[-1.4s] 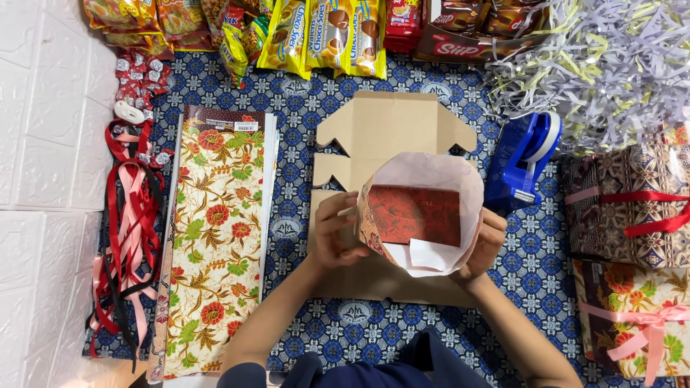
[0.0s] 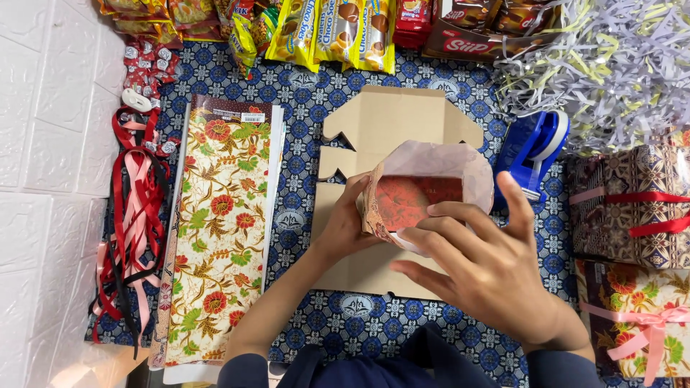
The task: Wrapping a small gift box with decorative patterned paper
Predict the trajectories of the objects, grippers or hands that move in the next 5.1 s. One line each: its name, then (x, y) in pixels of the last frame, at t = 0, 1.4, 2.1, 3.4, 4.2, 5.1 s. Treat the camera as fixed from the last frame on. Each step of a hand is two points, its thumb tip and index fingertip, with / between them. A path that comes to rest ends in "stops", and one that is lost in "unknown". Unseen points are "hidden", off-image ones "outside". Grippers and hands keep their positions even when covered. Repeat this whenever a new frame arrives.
small red gift box in patterned wrapping paper: (420, 202) (416, 213) (420, 219) (424, 203) (425, 213) (421, 205)
left hand: (394, 240)/(367, 177) (390, 240)/(371, 180) (389, 247)/(373, 187) (387, 242)/(360, 172) (392, 250)/(363, 177) (375, 240)/(364, 204)
right hand: (388, 256)/(409, 236) (402, 161)/(393, 177) (398, 173)/(402, 170) (501, 199)/(483, 165) (506, 213)/(485, 184) (467, 227)/(476, 207)

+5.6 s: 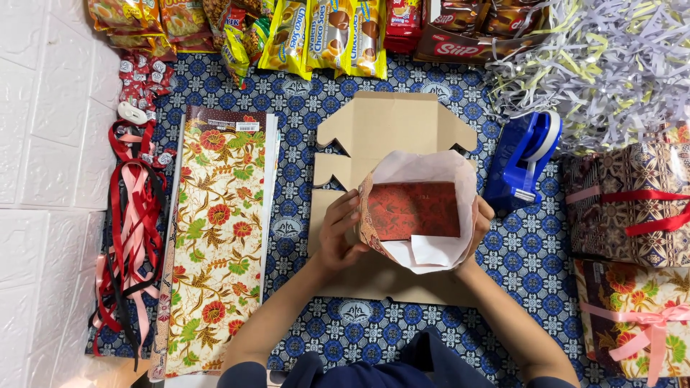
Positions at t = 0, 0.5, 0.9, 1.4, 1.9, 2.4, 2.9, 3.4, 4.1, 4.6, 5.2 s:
small red gift box in patterned wrapping paper: (414, 212) (413, 209) (415, 215) (408, 228) (420, 222) (416, 219) (416, 218) (412, 225) stops
left hand: (368, 251)/(359, 213) (383, 244)/(355, 185) (388, 253)/(363, 194) (388, 257)/(364, 206) (384, 255)/(363, 203) (387, 255)/(361, 203) (376, 255)/(357, 223) (374, 259)/(368, 227) (367, 256)/(365, 221) (369, 255)/(371, 225) (369, 254)/(381, 229)
right hand: (450, 205)/(458, 218) (431, 294)/(435, 249) (414, 282)/(424, 256) (413, 220)/(396, 205) (479, 212)/(457, 203) (491, 203)/(483, 194) (482, 234)/(463, 217) (453, 263)/(452, 224) (445, 263)/(430, 226) (448, 260)/(427, 229) (447, 256)/(425, 225)

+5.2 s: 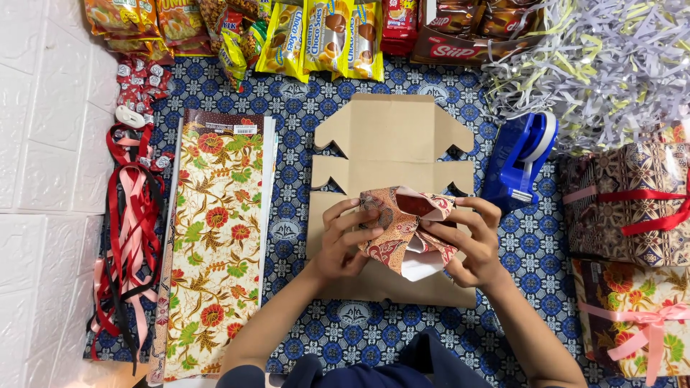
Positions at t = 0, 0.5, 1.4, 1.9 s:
right hand: (445, 257)/(424, 226) (440, 254)/(423, 223) (439, 250)/(444, 239) (438, 256)/(442, 245)

